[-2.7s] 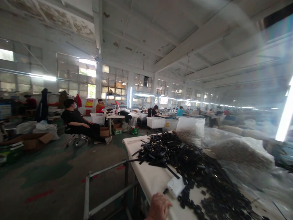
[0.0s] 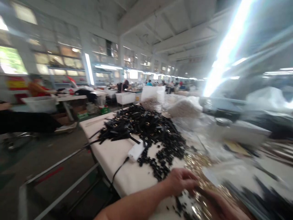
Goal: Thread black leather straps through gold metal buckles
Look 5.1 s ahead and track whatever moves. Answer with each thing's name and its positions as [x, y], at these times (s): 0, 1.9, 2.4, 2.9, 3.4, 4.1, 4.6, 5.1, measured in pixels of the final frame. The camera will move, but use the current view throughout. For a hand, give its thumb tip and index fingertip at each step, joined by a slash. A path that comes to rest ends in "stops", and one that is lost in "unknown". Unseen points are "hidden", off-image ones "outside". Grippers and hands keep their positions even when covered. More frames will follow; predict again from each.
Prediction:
black leather strap: [206, 196] hidden [211, 197] [215, 201] [214, 203] [221, 203] [220, 200] [216, 196]

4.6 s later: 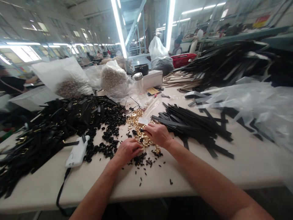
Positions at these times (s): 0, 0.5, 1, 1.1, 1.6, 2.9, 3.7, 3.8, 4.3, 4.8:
black leather strap: [147, 133] [145, 133] [145, 132] [145, 132] [145, 132] [143, 135] [141, 135] [143, 134] [147, 127] [148, 129]
small black keeper loop: hidden hidden hidden hidden [113, 132] [140, 133] [138, 134] [140, 134] [145, 126] [145, 128]
left hand: [142, 149]/[143, 149] [130, 139]/[130, 141] [108, 135]/[109, 132] [110, 135]/[113, 133] [113, 134]/[114, 134] [139, 133]/[138, 132] [138, 133]/[137, 132] [139, 134]/[138, 133] [130, 130]/[129, 131] [137, 138]/[137, 138]
right hand: [145, 130]/[147, 132] [144, 131]/[145, 133] [144, 131]/[145, 132] [144, 131]/[145, 132] [144, 132]/[146, 133] [140, 134]/[142, 135] [139, 136]/[139, 130] [139, 136]/[140, 133] [146, 127]/[148, 129] [146, 129]/[147, 129]

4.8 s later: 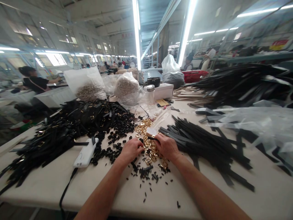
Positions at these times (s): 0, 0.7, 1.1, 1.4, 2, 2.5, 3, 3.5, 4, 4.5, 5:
black leather strap: [156, 141] [154, 141] [152, 144] [154, 144] [153, 144] [151, 147] [152, 147] [152, 146] [146, 142] stops
gold metal buckle: hidden hidden [140, 140] [143, 141] [146, 143] stops
small black keeper loop: [153, 139] [150, 139] [146, 141] [148, 143] hidden hidden hidden hidden hidden hidden hidden
left hand: [143, 148]/[144, 149] [140, 146]/[139, 147] [141, 139]/[139, 138] [143, 140]/[141, 139] [146, 142]/[145, 139] [146, 143]/[144, 140] stops
right hand: [154, 140]/[155, 141] [153, 140]/[153, 141] [150, 143]/[150, 144] [149, 144]/[148, 144] [148, 144]/[147, 144] [147, 147]/[147, 148] [146, 146]/[150, 151] [148, 146]/[151, 150] [148, 145]/[148, 147] stops

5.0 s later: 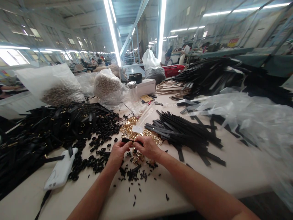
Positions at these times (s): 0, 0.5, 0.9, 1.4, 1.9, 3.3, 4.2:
black leather strap: [131, 142] [135, 143] [133, 148] [132, 144] [131, 144] [133, 158] [133, 132]
gold metal buckle: [133, 144] [133, 144] [133, 147] [135, 144] [135, 144] [134, 151] [128, 145]
left hand: [132, 142]/[131, 142] [130, 143]/[132, 139] [133, 148]/[131, 148] [130, 144]/[131, 140] [133, 146]/[132, 143] [135, 158]/[132, 156] [130, 142]/[129, 141]
right hand: [134, 144]/[135, 147] [136, 143]/[139, 147] [134, 147]/[139, 151] [136, 144]/[139, 147] [136, 145]/[138, 147] [134, 157]/[137, 157] [132, 147]/[134, 143]

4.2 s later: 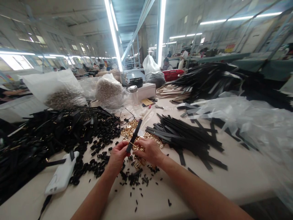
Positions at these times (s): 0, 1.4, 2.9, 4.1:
black leather strap: [134, 136] [132, 133] [129, 141] [131, 142]
gold metal buckle: [130, 148] [137, 143] hidden hidden
small black keeper loop: hidden [120, 143] [133, 147] [133, 146]
left hand: [131, 146]/[131, 144] [123, 146]/[119, 148] [132, 150]/[131, 146] [132, 148]/[131, 146]
right hand: [133, 150]/[136, 146] [137, 144]/[138, 148] [136, 150]/[138, 152] [137, 150]/[138, 152]

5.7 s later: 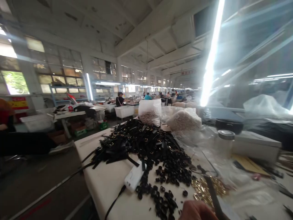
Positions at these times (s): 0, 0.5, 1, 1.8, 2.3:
black leather strap: [214, 197] [216, 202] [217, 207] [216, 208] [218, 211]

